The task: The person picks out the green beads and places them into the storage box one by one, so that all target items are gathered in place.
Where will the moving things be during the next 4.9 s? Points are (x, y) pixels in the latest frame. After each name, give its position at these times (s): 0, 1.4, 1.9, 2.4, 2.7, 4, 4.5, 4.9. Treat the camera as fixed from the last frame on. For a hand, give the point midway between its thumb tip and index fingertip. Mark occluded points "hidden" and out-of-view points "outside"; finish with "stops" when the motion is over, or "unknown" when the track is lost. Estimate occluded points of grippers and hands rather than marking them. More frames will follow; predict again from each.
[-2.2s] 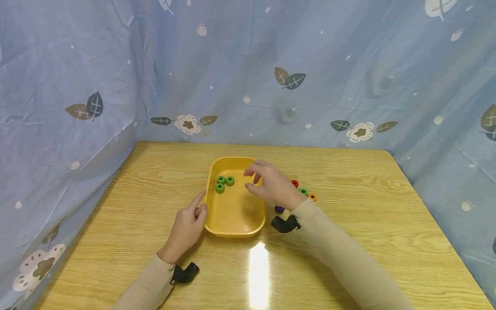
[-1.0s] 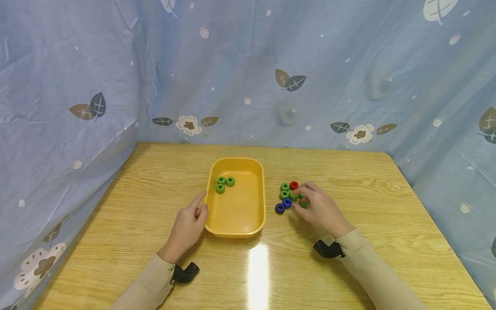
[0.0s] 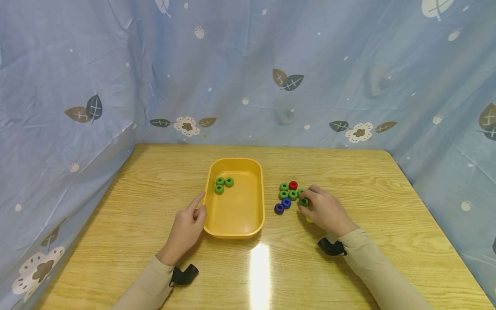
green bead: (304, 202) (302, 207) (302, 207) (302, 206) (301, 206) (269, 198) (259, 196) (249, 192)
right hand: (301, 206) (301, 210) (300, 210) (299, 209) (299, 208) (269, 201) (256, 198) (247, 194)

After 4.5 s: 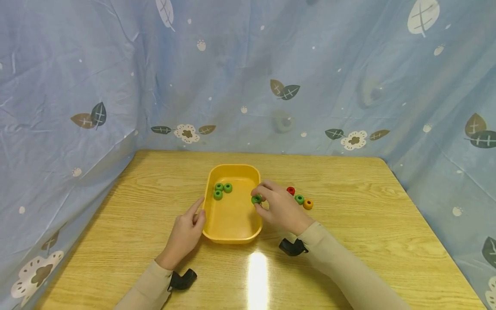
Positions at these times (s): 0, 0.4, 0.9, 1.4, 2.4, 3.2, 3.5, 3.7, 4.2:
green bead: (257, 200) (248, 196) (239, 190) (235, 188) (225, 188) stops
right hand: (254, 202) (245, 197) (236, 193) (231, 191) (222, 192) stops

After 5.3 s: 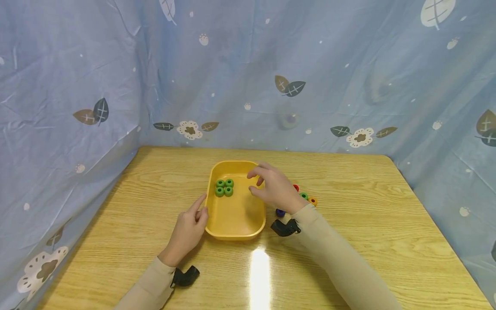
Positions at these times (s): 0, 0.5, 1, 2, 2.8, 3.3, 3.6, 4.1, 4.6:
right hand: (249, 185) (266, 194) (281, 197) (305, 195) stops

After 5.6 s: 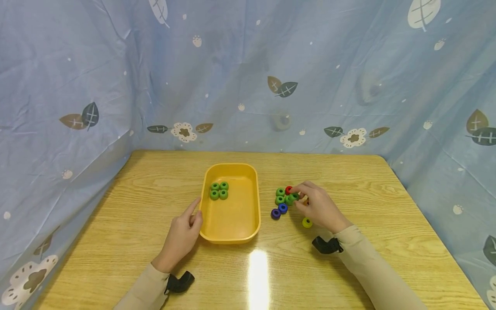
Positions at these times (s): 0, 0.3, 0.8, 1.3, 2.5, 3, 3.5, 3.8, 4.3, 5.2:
green bead: (295, 196) (293, 196) (292, 197) (284, 197) (241, 191) (229, 188) (218, 190) (213, 194) (212, 199) (214, 202)
right hand: (294, 199) (291, 201) (289, 202) (280, 202) (239, 194) (225, 193) (213, 194) (210, 198) (211, 204) (214, 193)

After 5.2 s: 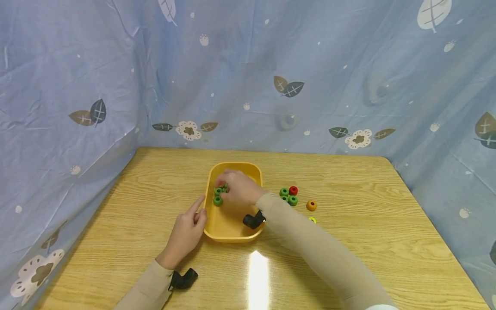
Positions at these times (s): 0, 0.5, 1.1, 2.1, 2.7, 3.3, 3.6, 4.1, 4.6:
right hand: (219, 192) (230, 188) (252, 188) (284, 194) (292, 199) (292, 202) (292, 203) stops

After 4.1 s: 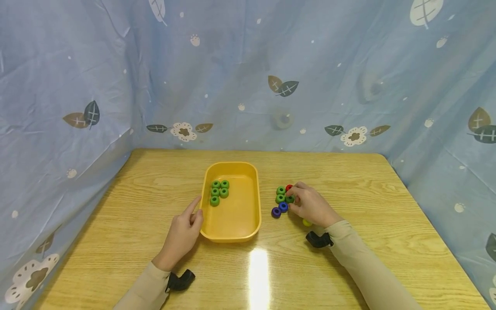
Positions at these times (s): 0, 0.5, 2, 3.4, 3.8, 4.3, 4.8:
green bead: (290, 200) (291, 201) (292, 201) (292, 198) (291, 196) (282, 195) (263, 192)
right hand: (289, 204) (289, 205) (290, 205) (290, 203) (287, 200) (279, 198) (262, 195)

